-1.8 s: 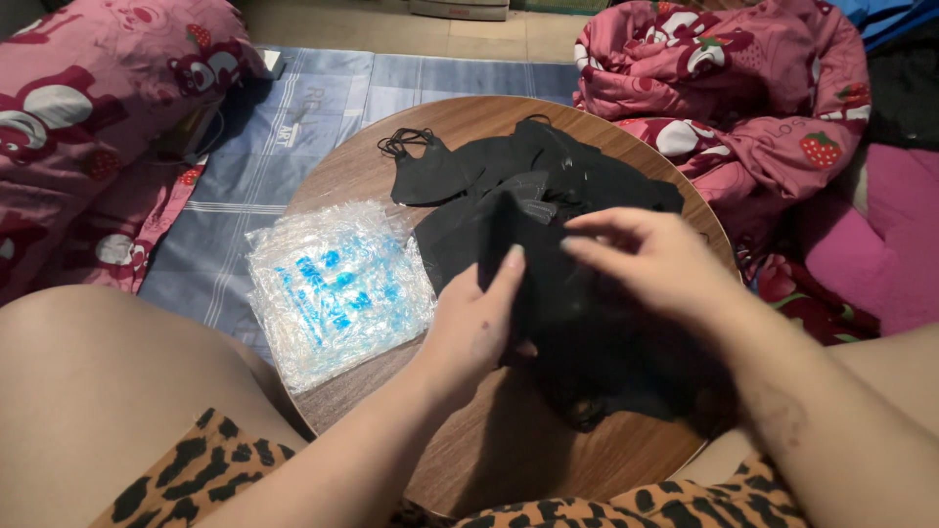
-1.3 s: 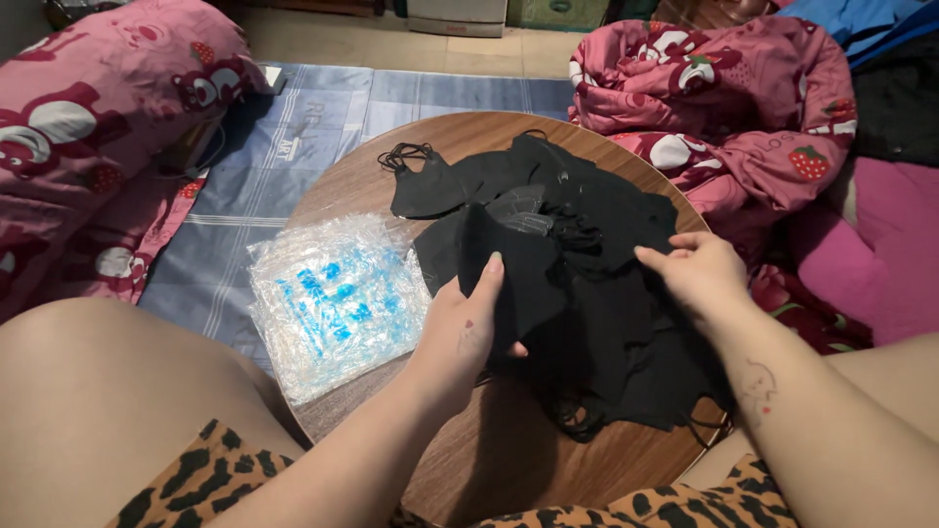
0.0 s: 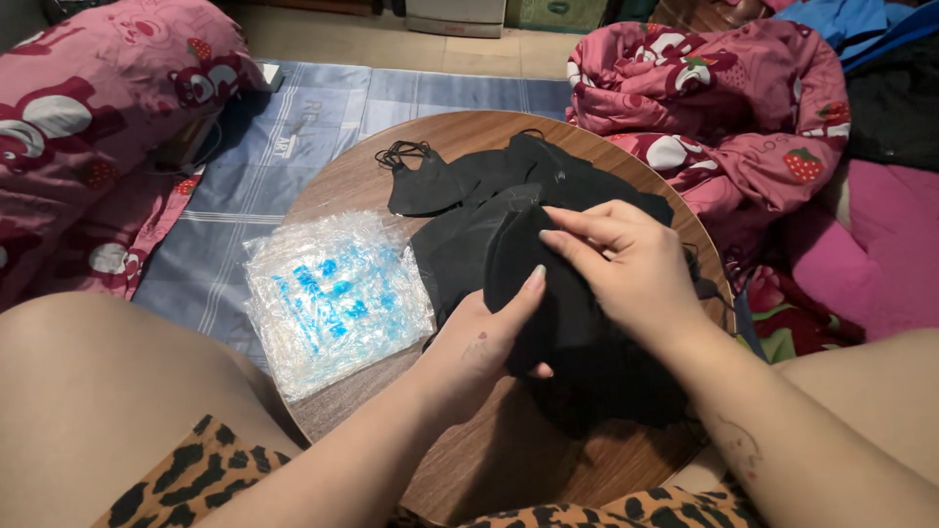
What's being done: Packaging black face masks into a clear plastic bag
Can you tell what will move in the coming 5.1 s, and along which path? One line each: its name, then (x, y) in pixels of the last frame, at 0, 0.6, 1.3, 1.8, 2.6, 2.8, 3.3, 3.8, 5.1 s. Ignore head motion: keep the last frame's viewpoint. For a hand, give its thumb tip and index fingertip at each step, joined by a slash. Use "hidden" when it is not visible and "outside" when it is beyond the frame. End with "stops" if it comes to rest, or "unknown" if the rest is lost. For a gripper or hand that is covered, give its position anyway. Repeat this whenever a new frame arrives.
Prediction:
stack of black face masks: (540, 290) (539, 293) (539, 295) (535, 291) (493, 270) (491, 268) (493, 268) (500, 275) (537, 294)
black face mask: hidden hidden hidden hidden (606, 345) (600, 343) (605, 260) (576, 290) (543, 295)
left hand: (557, 263)/(562, 304) (557, 267)/(560, 315) (557, 271)/(557, 318) (551, 315)/(541, 329) (485, 233)/(499, 279) (483, 236)/(497, 284) (486, 242)/(505, 271) (524, 250)/(527, 294) (560, 273)/(557, 314)
right hand: (553, 235)/(551, 208) (546, 242)/(543, 212) (543, 239)/(543, 209) (505, 270)/(495, 246) (588, 345)/(614, 312) (590, 324)/(604, 306) (624, 220)/(629, 210) (585, 255)/(591, 243) (546, 249)/(531, 226)

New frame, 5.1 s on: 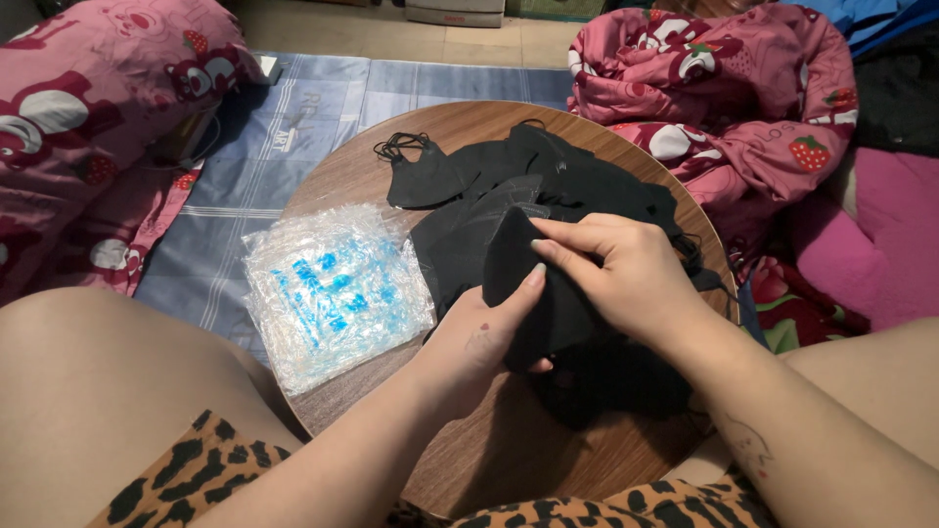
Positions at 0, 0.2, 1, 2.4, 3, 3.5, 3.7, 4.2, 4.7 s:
stack of black face masks: (537, 287) (536, 288) (534, 279) (475, 259) (489, 255) (470, 257) (473, 260) (531, 277) (534, 281)
black face mask: hidden hidden hidden (594, 287) (578, 283) (543, 236) (543, 235) (543, 274) (539, 281)
left hand: (559, 265)/(557, 307) (556, 272)/(552, 309) (542, 291)/(536, 318) (460, 210)/(478, 246) (512, 237)/(505, 282) (481, 216)/(500, 244) (492, 219)/(501, 256) (547, 240)/(542, 274) (551, 253)/(554, 287)
right hand: (545, 241)/(530, 217) (538, 243)/(537, 208) (515, 255)/(536, 187) (622, 266)/(632, 248) (590, 239)/(587, 233) (586, 230)/(597, 210) (579, 224)/(586, 208) (570, 231)/(562, 209) (557, 240)/(545, 219)

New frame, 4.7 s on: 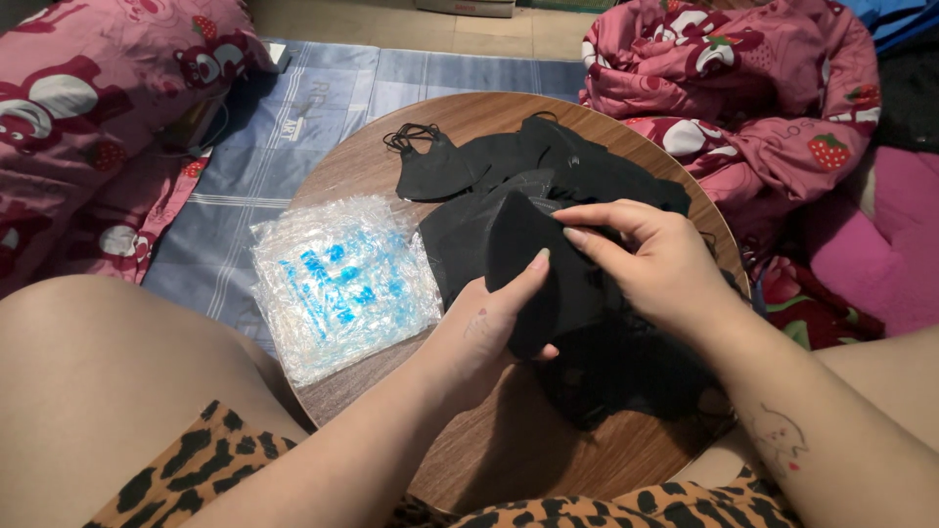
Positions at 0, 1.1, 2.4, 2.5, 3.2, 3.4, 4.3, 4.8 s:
stack of black face masks: (543, 276) (541, 277) (529, 266) (527, 265) (524, 266) (525, 269) (559, 287) (562, 290)
black face mask: hidden hidden (625, 282) (624, 281) (643, 251) (705, 190) (568, 286) (568, 290)
left hand: (562, 247)/(563, 282) (556, 285)/(553, 312) (535, 240)/(531, 280) (537, 241)/(531, 282) (525, 250)/(538, 268) (529, 250)/(549, 266) (583, 269)/(585, 294) (587, 270)/(587, 291)
right hand: (568, 234)/(556, 213) (520, 268)/(509, 238) (632, 307)/(662, 279) (631, 307)/(663, 279) (672, 232)/(688, 222) (734, 155)/(741, 158) (567, 237)/(568, 207) (561, 245)/(563, 217)

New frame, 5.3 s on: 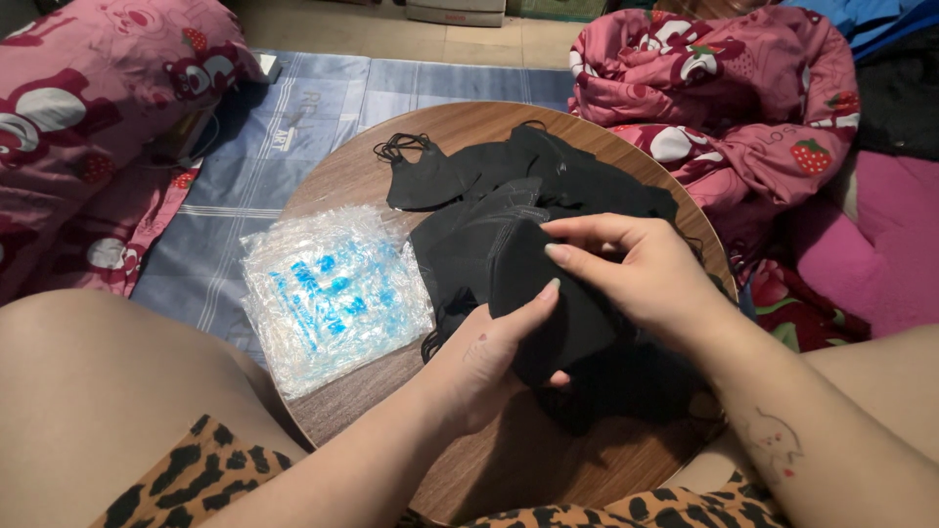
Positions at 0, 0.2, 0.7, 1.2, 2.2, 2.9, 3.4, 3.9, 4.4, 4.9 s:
stack of black face masks: (550, 301) (550, 302) (550, 304) (534, 289) (526, 286) (516, 265) (543, 280) (571, 268) (561, 276) (555, 291)
clear plastic bag with blue print: (337, 296) (337, 296) (337, 296) (337, 296) (337, 296) (337, 296) (337, 296) (337, 296) (340, 278) (364, 259)
left hand: (575, 281)/(576, 302) (561, 291)/(571, 287) (558, 287)/(567, 287) (574, 303)/(575, 316) (539, 289)/(538, 317) (514, 230)/(522, 279) (566, 281)/(546, 328) (404, 289)/(364, 283) (384, 338)/(356, 318) (392, 280)/(387, 274)
right hand: (548, 260)/(543, 232) (551, 258)/(536, 236) (555, 254)/(538, 238) (524, 270)/(518, 206) (500, 279)/(488, 230) (604, 278)/(593, 226) (559, 267)/(539, 247) (596, 216)/(583, 222) (581, 228)/(570, 235) (562, 251)/(545, 253)

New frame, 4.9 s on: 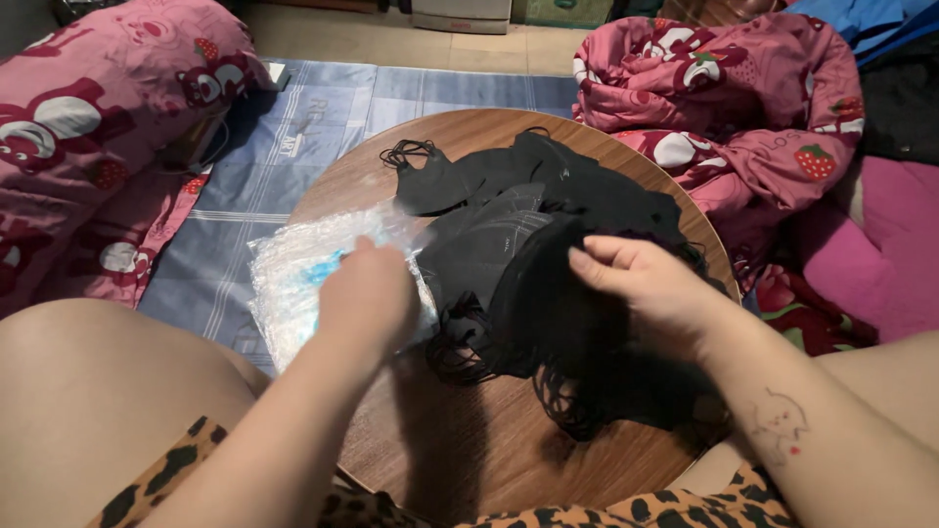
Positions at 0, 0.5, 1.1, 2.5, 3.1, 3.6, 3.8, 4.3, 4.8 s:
stack of black face masks: (555, 296) (548, 290) (599, 321) (553, 312) (547, 266) (537, 263) (538, 263) (563, 264) (554, 288)
clear plastic bag with blue print: (367, 264) (499, 212) (491, 276) (495, 223) (524, 223) (526, 244) (537, 253) (573, 260) (573, 285)
left hand: (395, 284)/(390, 279) (507, 309)/(509, 273) (427, 220)/(453, 229) (522, 273)/(522, 230) (583, 327)/(576, 273) (588, 329)/(596, 272) (627, 353)/(641, 302) (575, 303)/(576, 272) (502, 253)/(492, 287)
right hand: (561, 257)/(545, 259) (568, 232)/(548, 242) (595, 268)/(574, 273) (559, 262)/(549, 256) (588, 233)/(588, 244) (560, 259)/(551, 252) (575, 253)/(572, 266) (575, 248)/(573, 241) (546, 273)/(551, 264)

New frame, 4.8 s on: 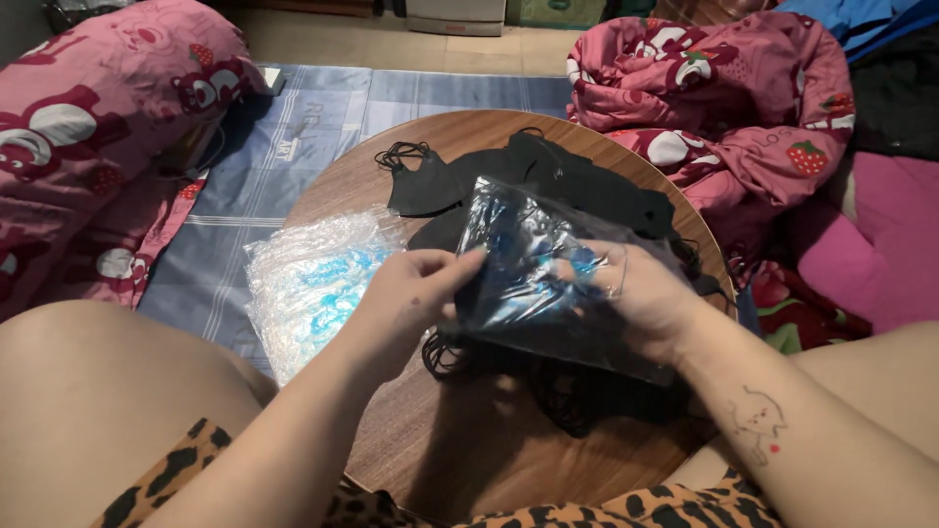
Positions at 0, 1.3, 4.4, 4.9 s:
left hand: (493, 252)/(484, 286) (515, 283)/(520, 294) (524, 345)/(520, 348) (525, 346)/(519, 350)
right hand: (538, 271)/(542, 263) (570, 222)/(572, 212) unknown

